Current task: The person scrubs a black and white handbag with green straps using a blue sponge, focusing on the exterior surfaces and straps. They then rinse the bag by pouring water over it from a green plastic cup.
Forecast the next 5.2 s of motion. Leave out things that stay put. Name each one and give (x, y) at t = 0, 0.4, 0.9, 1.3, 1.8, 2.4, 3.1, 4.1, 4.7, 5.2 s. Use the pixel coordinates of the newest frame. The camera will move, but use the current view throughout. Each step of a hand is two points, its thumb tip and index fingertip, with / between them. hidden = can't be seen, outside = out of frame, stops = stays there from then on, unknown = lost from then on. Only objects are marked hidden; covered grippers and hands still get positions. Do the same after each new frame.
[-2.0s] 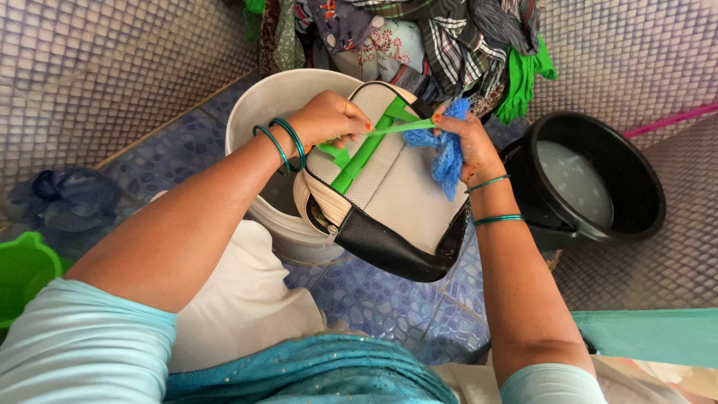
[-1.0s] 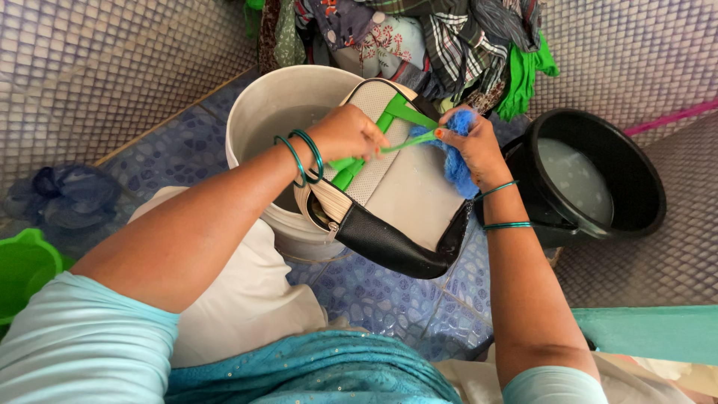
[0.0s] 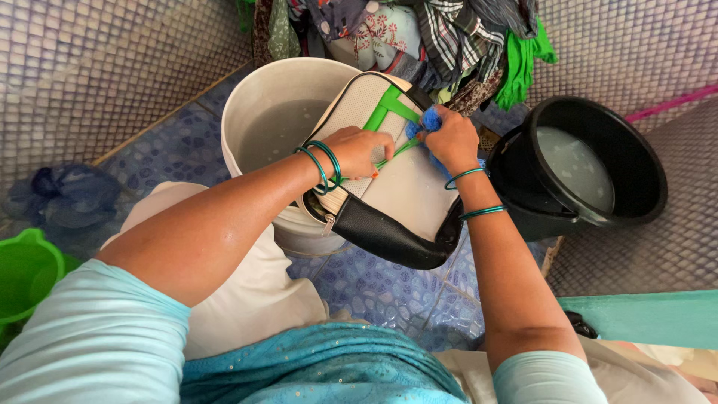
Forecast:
blue mesh scrubbing sponge: (430, 129) (432, 129) (433, 129) (433, 130) (435, 132) (436, 153) (409, 138) (424, 134) (417, 142) (386, 150)
left hand: (373, 173)/(384, 161) (379, 170)/(380, 158) (378, 168)/(381, 167) (371, 164)/(379, 166) (368, 168)/(386, 161) (361, 168)/(390, 154) (365, 175)/(386, 166) (358, 174)/(382, 159) (358, 167)/(381, 161) (361, 172)/(378, 161)
right hand: (418, 134)/(434, 109) (421, 136)/(430, 122) (421, 136)/(430, 122) (421, 136)/(428, 123) (422, 135)/(427, 118) (441, 141)/(440, 114) (418, 142)/(411, 128) (432, 139)/(425, 127) (407, 150)/(416, 131) (395, 162)/(395, 143)

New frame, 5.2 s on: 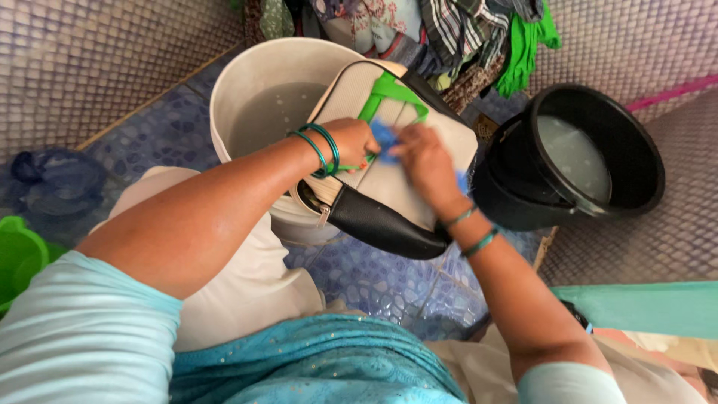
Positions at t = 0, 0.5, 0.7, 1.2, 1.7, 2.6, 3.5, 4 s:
blue mesh scrubbing sponge: (388, 141) (378, 138) (413, 116) (390, 125) (375, 143) (377, 141) (489, 144) (405, 171)
left hand: (362, 164)/(380, 153) (361, 155)/(357, 154) (366, 162)/(354, 148) (361, 163)/(350, 154) (362, 160)/(353, 149) (358, 160)/(350, 150) (359, 160)/(349, 155) (393, 213)/(405, 146)
right hand: (398, 154)/(398, 134) (386, 142)/(388, 130) (421, 118)/(424, 110) (399, 137)/(402, 129) (379, 165)/(380, 144) (377, 162)/(380, 157) (493, 121)/(496, 117) (410, 199)/(405, 192)

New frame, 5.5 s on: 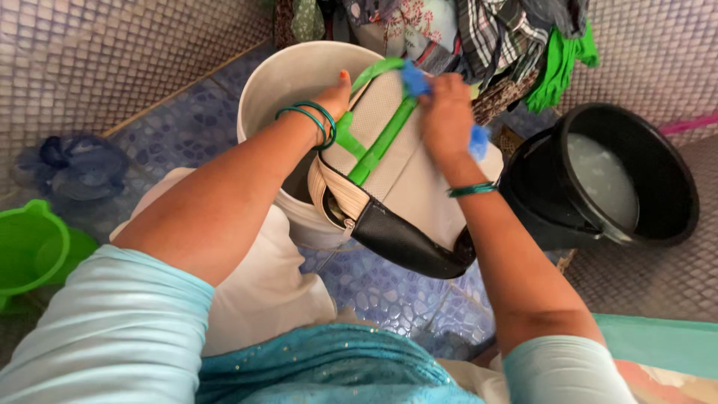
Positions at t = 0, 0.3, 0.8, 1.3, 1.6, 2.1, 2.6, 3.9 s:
black and white handbag with green straps: (402, 174) (402, 170) (399, 168) (406, 174) (421, 160) (494, 101) (483, 144) (468, 152)
blue mesh scrubbing sponge: (418, 83) (404, 96) (459, 79) (510, 145) (526, 128) (558, 92) (618, 26) (536, 85)
left hand: (341, 69)/(346, 94) (352, 75)/(351, 101) (370, 102)/(355, 109) (378, 123)/(342, 98) (395, 102)/(385, 62) (408, 28)/outside (444, 129)/(469, 62) (431, 135)/(440, 99)
right hand: (419, 100)/(415, 82) (409, 123)/(405, 111) (445, 102)/(441, 88) (508, 142)/(511, 138) (530, 186)/(491, 170) (619, 145)/(607, 115) (627, 65)/(640, 46) (544, 127)/(560, 121)

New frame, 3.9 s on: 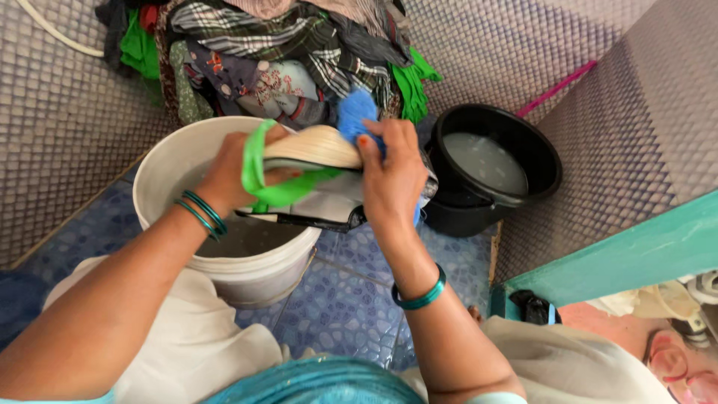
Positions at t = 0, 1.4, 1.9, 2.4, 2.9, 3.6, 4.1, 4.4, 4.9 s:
blue mesh scrubbing sponge: (361, 119) (397, 147) (412, 151) (393, 133) (413, 135) (388, 135) (422, 146) (388, 134) (404, 127)
left hand: (298, 177)/(294, 150) (306, 169)/(299, 143) (314, 170)/(303, 141) (311, 164)/(300, 145) (309, 156)/(302, 131) (304, 153)/(302, 131) (304, 152)/(297, 133) (306, 155)/(304, 133) (304, 153)/(297, 137)
right hand: (380, 144)/(389, 137) (408, 153)/(414, 144) (420, 146)/(425, 140) (398, 146)/(397, 133) (415, 149)/(425, 138) (400, 155)/(409, 145) (419, 151)/(427, 145) (397, 155)/(405, 144) (376, 164)/(400, 139)

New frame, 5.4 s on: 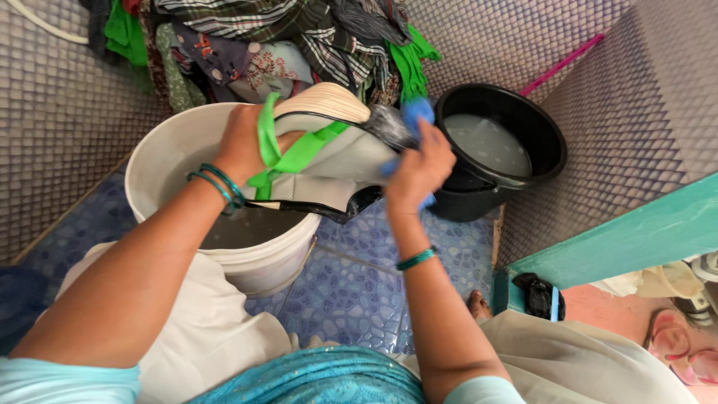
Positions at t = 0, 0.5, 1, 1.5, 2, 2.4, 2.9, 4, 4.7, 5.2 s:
blue mesh scrubbing sponge: (415, 123) (427, 135) (413, 122) (395, 112) (403, 104) (390, 101) (388, 95) (415, 120) (386, 93) (417, 117)
right hand: (411, 149)/(419, 119) (419, 151)/(427, 120) (402, 156)/(411, 123) (384, 156)/(394, 118) (393, 154)/(402, 115) (385, 153)/(394, 113) (383, 150)/(386, 111) (414, 140)/(419, 108) (392, 133)/(394, 95) (418, 130)/(422, 100)

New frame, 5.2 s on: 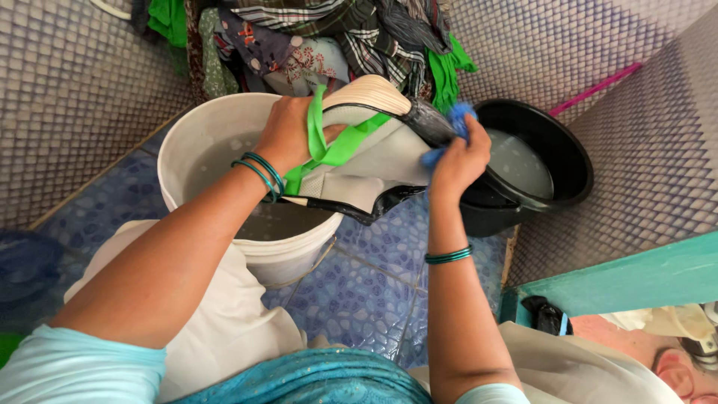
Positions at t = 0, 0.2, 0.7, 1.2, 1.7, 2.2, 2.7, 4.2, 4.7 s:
black and white handbag with green straps: (366, 149) (368, 149) (363, 151) (363, 146) (357, 147) (383, 135) (379, 131) (384, 133) (380, 147)
blue mesh scrubbing sponge: (458, 123) (424, 87) (420, 94) (430, 98) (433, 97) (404, 216) hidden (469, 109) (464, 133)
left hand: (343, 130)/(335, 110) (343, 127)/(331, 106) (340, 129)/(323, 118) (339, 127)/(324, 114) (338, 127)/(325, 114) (336, 128)/(327, 99) (310, 90)/(296, 51) (352, 133)/(344, 96) (347, 144)/(338, 128)
right hand: (457, 137)/(466, 108) (418, 133)/(424, 95) (413, 144)/(424, 105) (421, 148)/(435, 112) (422, 143)/(437, 105) (415, 191)/(424, 174) (477, 169)/(467, 136) (464, 118)/(480, 96) (461, 128)/(474, 118)

